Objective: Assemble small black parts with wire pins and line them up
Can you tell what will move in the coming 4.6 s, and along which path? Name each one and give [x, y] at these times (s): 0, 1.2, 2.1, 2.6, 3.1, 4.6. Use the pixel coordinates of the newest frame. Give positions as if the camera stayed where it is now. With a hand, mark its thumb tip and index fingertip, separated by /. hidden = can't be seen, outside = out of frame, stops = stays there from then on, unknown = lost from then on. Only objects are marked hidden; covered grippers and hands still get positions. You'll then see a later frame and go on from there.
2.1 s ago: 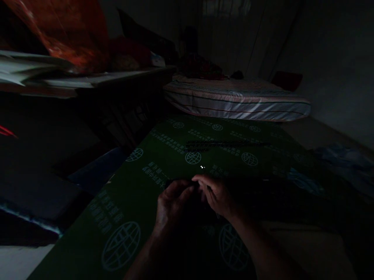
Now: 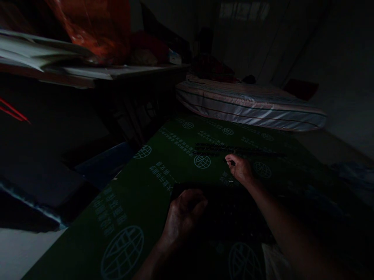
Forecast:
wire keycap puller with dark handle: [232, 164] [230, 161] [227, 157] stops
small black keycap: [227, 161] [225, 158] [223, 156] stops
right hand: [230, 164]/[224, 160] [227, 162]/[221, 157] [222, 160]/[221, 155] [221, 159]/[220, 154] stops

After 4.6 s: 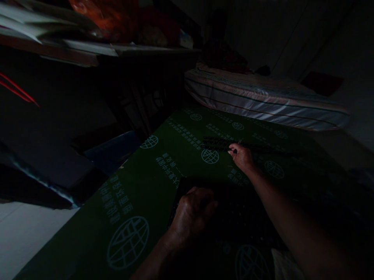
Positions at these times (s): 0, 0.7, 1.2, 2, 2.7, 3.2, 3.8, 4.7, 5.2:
wire keycap puller with dark handle: [236, 151] [238, 152] [236, 152] [235, 150] [234, 150] [234, 152] [234, 151] [267, 159] [281, 197]
left hand: [213, 203]/[214, 200] [214, 203]/[215, 200] [214, 203]/[216, 199] [214, 203]/[216, 199] [214, 204]/[216, 200] [214, 203]/[216, 200] [214, 203]/[216, 201] [214, 202]/[216, 198] [212, 196]/[211, 192]
right hand: [230, 152]/[228, 149] [236, 155]/[229, 148] [233, 155]/[227, 148] [231, 151]/[227, 146] [231, 152]/[225, 146] [231, 153]/[225, 146] [232, 153]/[225, 145] [258, 151]/[249, 152] [264, 194]/[266, 192]

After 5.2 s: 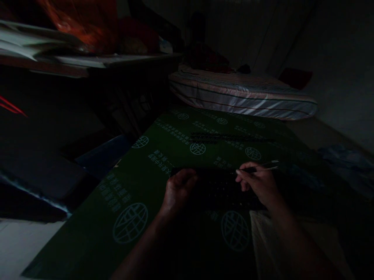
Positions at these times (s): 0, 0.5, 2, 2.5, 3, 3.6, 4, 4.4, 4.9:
wire keycap puller with dark handle: [250, 170] [236, 175] [213, 168] [214, 168] [221, 166] [226, 174] [223, 172] [219, 182] [214, 182]
left hand: [197, 178]/[197, 176] [194, 174]/[193, 172] [206, 179]/[207, 174] [209, 175]/[211, 170] unknown
right hand: [237, 170]/[241, 170] [224, 173]/[224, 177] [207, 173]/[207, 166] [209, 172]/[208, 167] [211, 168]/[213, 167] [215, 177]/[210, 180] [218, 171]/[215, 180] [209, 180]/[208, 182] [206, 180]/[201, 180]

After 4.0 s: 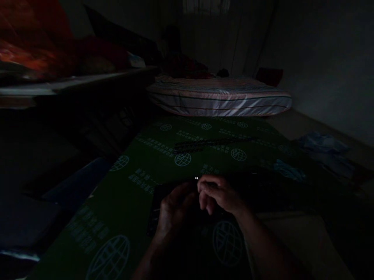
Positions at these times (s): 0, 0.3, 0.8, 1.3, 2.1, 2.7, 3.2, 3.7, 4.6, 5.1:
wire keycap puller with dark handle: [206, 185] [205, 196] [199, 197] [213, 156] [209, 151] [209, 150] [208, 150] [206, 150] [207, 150] [211, 149]
small black keycap: [195, 191] [188, 189] [183, 190] [207, 155] [204, 150] stops
left hand: [193, 193]/[193, 188] [188, 193]/[186, 193] [187, 194]/[183, 193] [189, 196]/[190, 191] [190, 198]/[193, 194] stops
right hand: [200, 187]/[200, 195] [193, 196]/[193, 199] [191, 196]/[185, 199] [209, 158]/[207, 157] [206, 152]/[204, 152] [206, 152]/[202, 150] [205, 153]/[200, 149] [205, 153]/[199, 149] [205, 154]/[199, 149] [205, 151]/[203, 146]

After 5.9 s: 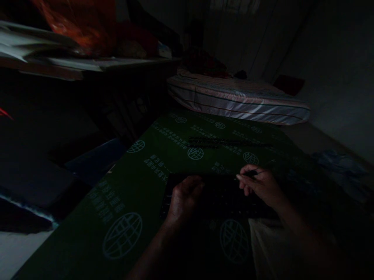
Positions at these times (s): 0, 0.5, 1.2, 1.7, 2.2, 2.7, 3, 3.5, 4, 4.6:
wire keycap puller with dark handle: [251, 173] [230, 181] [235, 174] [247, 177] [248, 181] [249, 181] [250, 182] [249, 185] stops
left hand: [203, 186]/[203, 181] [199, 181]/[197, 178] [208, 195]/[213, 190] [222, 211]/[223, 199] [223, 210]/[222, 198] [204, 194]/[206, 185] [234, 231]/[224, 201] [229, 227]/[223, 202] [225, 223]/[222, 204] [227, 225]/[223, 206]
right hand: [237, 175]/[241, 175] [218, 180]/[219, 185] [221, 174]/[223, 179] [236, 174]/[236, 178] [236, 176]/[235, 180] [236, 178]/[236, 182] [237, 178]/[238, 182] [236, 181]/[238, 184] stops

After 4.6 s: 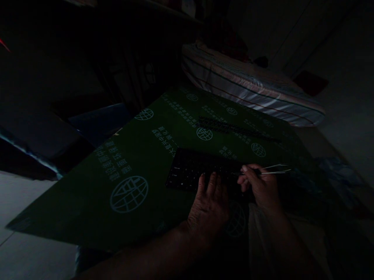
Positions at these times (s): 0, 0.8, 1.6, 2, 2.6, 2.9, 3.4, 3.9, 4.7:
wire keycap puller with dark handle: [256, 172] [236, 164] [230, 166] [232, 169] [238, 165] [238, 166] [240, 167] [248, 163] [234, 173]
left hand: [227, 202]/[225, 186] [233, 208]/[230, 195] [232, 205]/[230, 196] [216, 180]/[218, 174] [218, 173]/[221, 170] [218, 173]/[222, 171] [214, 174]/[220, 172] [216, 172]/[216, 167] [218, 173]/[216, 169]
right hand: [243, 166]/[243, 170] [223, 163]/[225, 169] [219, 165]/[222, 168] [224, 167]/[225, 167] [226, 167]/[227, 166] [226, 165]/[229, 167] [228, 166]/[226, 171] [243, 157]/[233, 149] [224, 172]/[219, 166]

